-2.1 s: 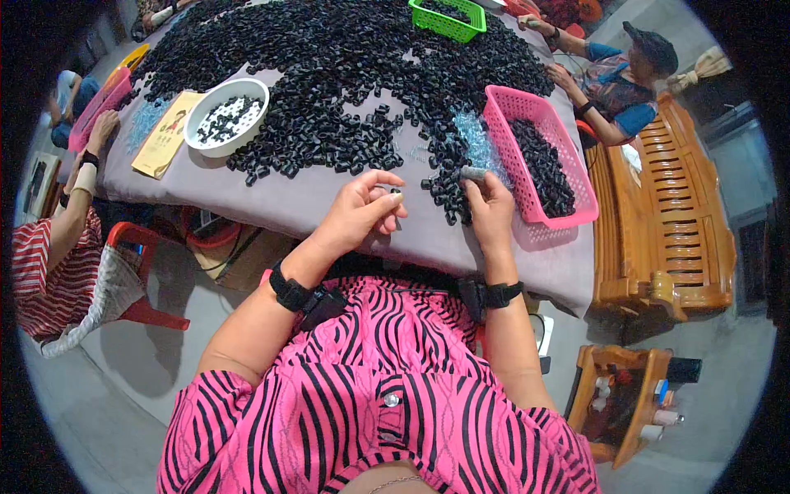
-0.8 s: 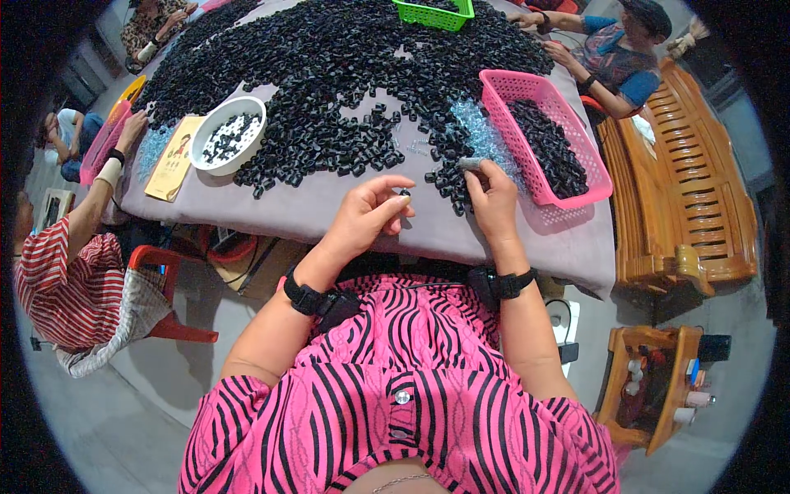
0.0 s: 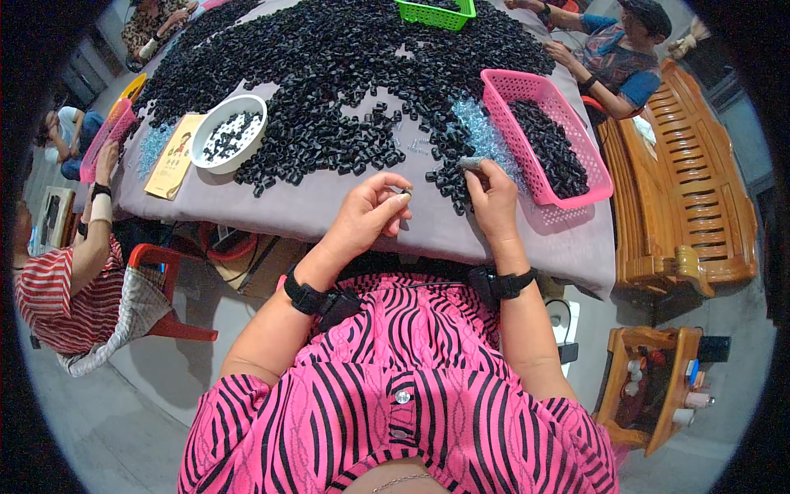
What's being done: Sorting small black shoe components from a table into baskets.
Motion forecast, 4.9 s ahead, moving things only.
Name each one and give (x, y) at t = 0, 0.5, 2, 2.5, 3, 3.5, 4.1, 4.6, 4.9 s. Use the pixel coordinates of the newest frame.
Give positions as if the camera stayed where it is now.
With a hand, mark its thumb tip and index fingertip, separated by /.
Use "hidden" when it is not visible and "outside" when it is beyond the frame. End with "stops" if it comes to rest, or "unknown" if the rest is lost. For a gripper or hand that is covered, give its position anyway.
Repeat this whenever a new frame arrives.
right hand: (469, 174)/(471, 166) (473, 172)/(473, 164) (426, 114)/(418, 103) (415, 114)/(415, 106) (413, 119)/(406, 112) (420, 179)/(416, 173) (425, 192)/(423, 189) (424, 186)/(425, 185) (422, 194)/(422, 191)

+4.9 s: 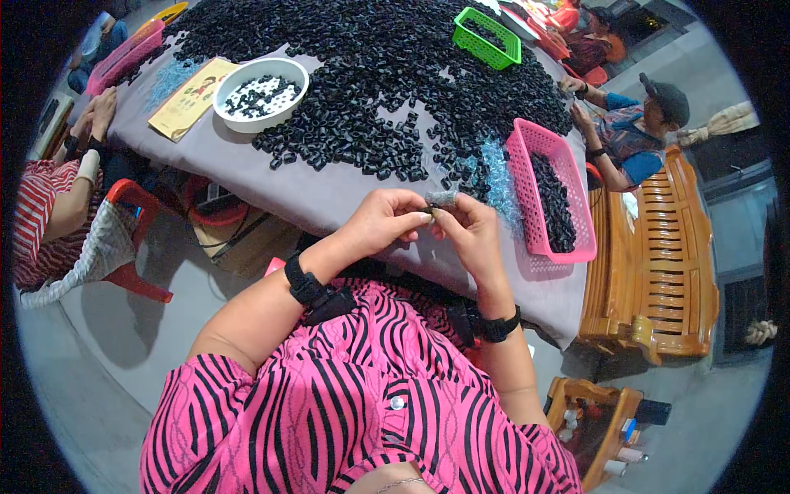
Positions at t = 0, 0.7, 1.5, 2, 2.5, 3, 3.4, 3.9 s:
small black plastic component: (428, 211) (426, 206) (422, 192) (420, 195) (415, 191) (414, 190) (422, 194) (426, 199)
left hand: (427, 216)/(431, 216) (424, 211)/(429, 213) (416, 193)/(423, 195) (420, 200)/(426, 211) (412, 194)/(421, 198) (412, 194)/(421, 198) (419, 195)/(424, 208) (424, 200)/(425, 219)
right hand: (436, 215)/(435, 212) (436, 213)/(441, 211) (414, 203)/(426, 190) (413, 210)/(427, 197) (405, 207)/(422, 197) (405, 205)/(421, 195) (413, 204)/(427, 193) (417, 207)/(429, 199)

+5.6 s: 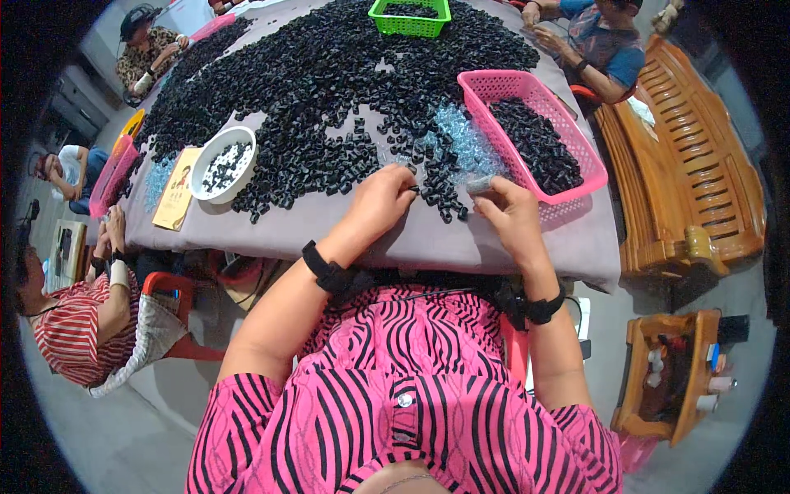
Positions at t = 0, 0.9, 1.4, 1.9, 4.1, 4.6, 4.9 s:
small black plastic component: (413, 189) (400, 212) (401, 212) (403, 212) hidden (391, 203) (388, 204)
left hand: (411, 194)/(411, 183) (398, 215)/(401, 208) (399, 216)/(405, 213) (402, 213)/(407, 215) unknown
right hand: (481, 201)/(478, 191) (407, 206)/(405, 199) (407, 216)/(405, 217) (411, 207)/(409, 202) (375, 245)/(361, 211) (286, 315)/(272, 290) (276, 327)/(261, 304)

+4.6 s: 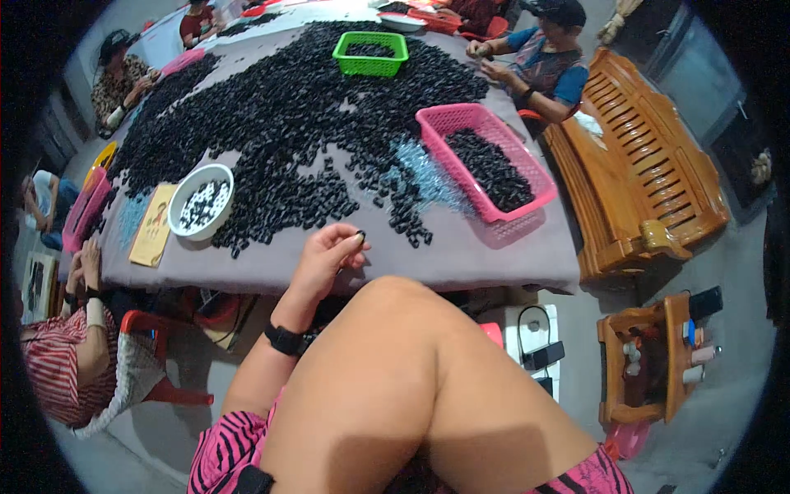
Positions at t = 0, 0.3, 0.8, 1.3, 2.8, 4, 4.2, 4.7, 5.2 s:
small black plastic component: (360, 235) (358, 236) (360, 238) (362, 240) (359, 237) (358, 228) (361, 232) (378, 240) (378, 227)
left hand: (356, 236)/(358, 235) (354, 237)/(356, 234) (355, 239)/(359, 235) (358, 243)/(361, 241) (354, 242)/(356, 236) (351, 233)/(355, 229) (358, 239)/(360, 233) (373, 247)/(376, 243) (376, 233)/(380, 233)
right hand: (285, 331)/(269, 311) (276, 344)/(259, 324) (280, 282)/(267, 267) (358, 154)/(352, 151) (362, 166)/(357, 159) (364, 224)/(370, 219) (368, 227)/(371, 220) (381, 239)/(378, 226) (381, 229)/(386, 223)

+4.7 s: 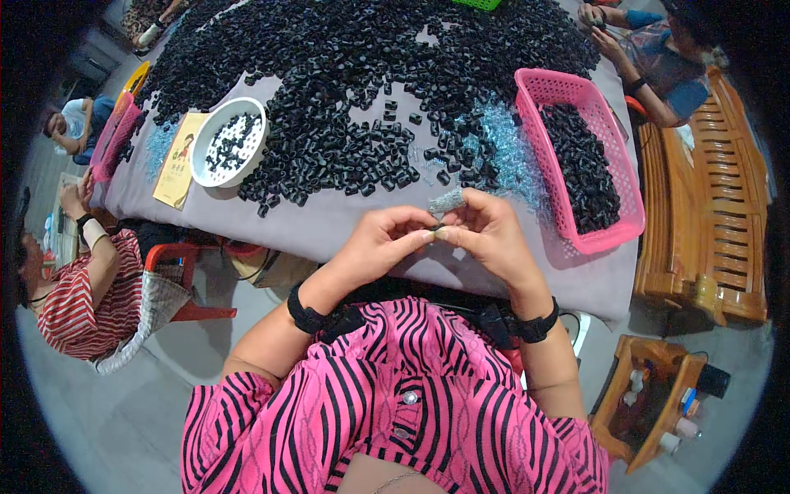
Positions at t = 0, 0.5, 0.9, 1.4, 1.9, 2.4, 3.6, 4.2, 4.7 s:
small black plastic component: (436, 228) (439, 213) (439, 203) (438, 205) hidden hidden hidden hidden hidden
small black plastic component: hidden hidden hidden hidden hidden hidden (451, 168) (442, 194) (434, 219)
left hand: (428, 235)/(433, 228) (435, 220)/(441, 218) (430, 201)/(438, 202) (434, 206)/(444, 223) (423, 199)/(440, 216) (432, 202)/(439, 204) (430, 176)/(441, 169) (433, 165)/(438, 156) (428, 214)/(439, 212)
right hand: (440, 233)/(440, 213) (442, 221)/(451, 211) (427, 222)/(448, 208) (432, 216)/(449, 205) (488, 192)/(507, 181) (575, 196)/(591, 183) (515, 223)/(519, 213) (512, 230)/(517, 218) (470, 220)/(465, 203)

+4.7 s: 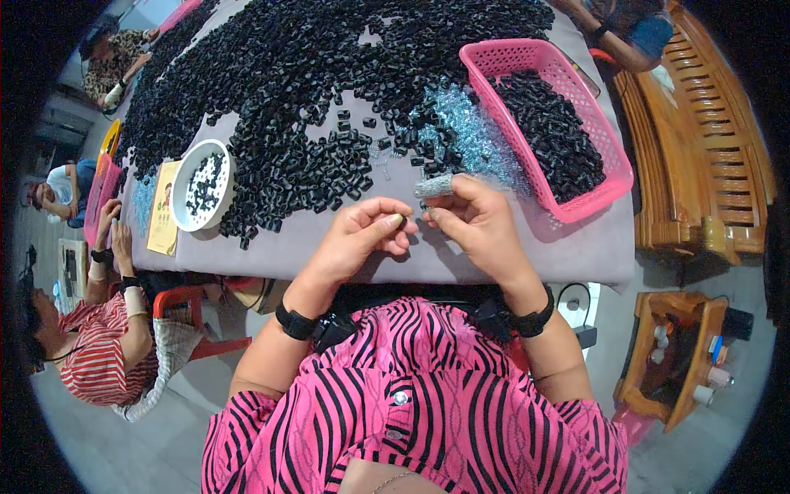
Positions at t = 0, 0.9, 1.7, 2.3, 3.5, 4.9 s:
small black plastic component: (404, 219) (397, 216) (408, 221) (387, 224) stops
left hand: (396, 215)/(408, 210) (393, 211)/(407, 210) (397, 218)/(404, 213) (384, 222)/(391, 218) (385, 238)/(388, 231) (388, 236)/(388, 230)
right hand: (437, 212)/(428, 197) (425, 219)/(421, 208) (420, 218)/(417, 205) (397, 219)/(387, 206) (391, 168)/(388, 156) (447, 134)/(444, 121)

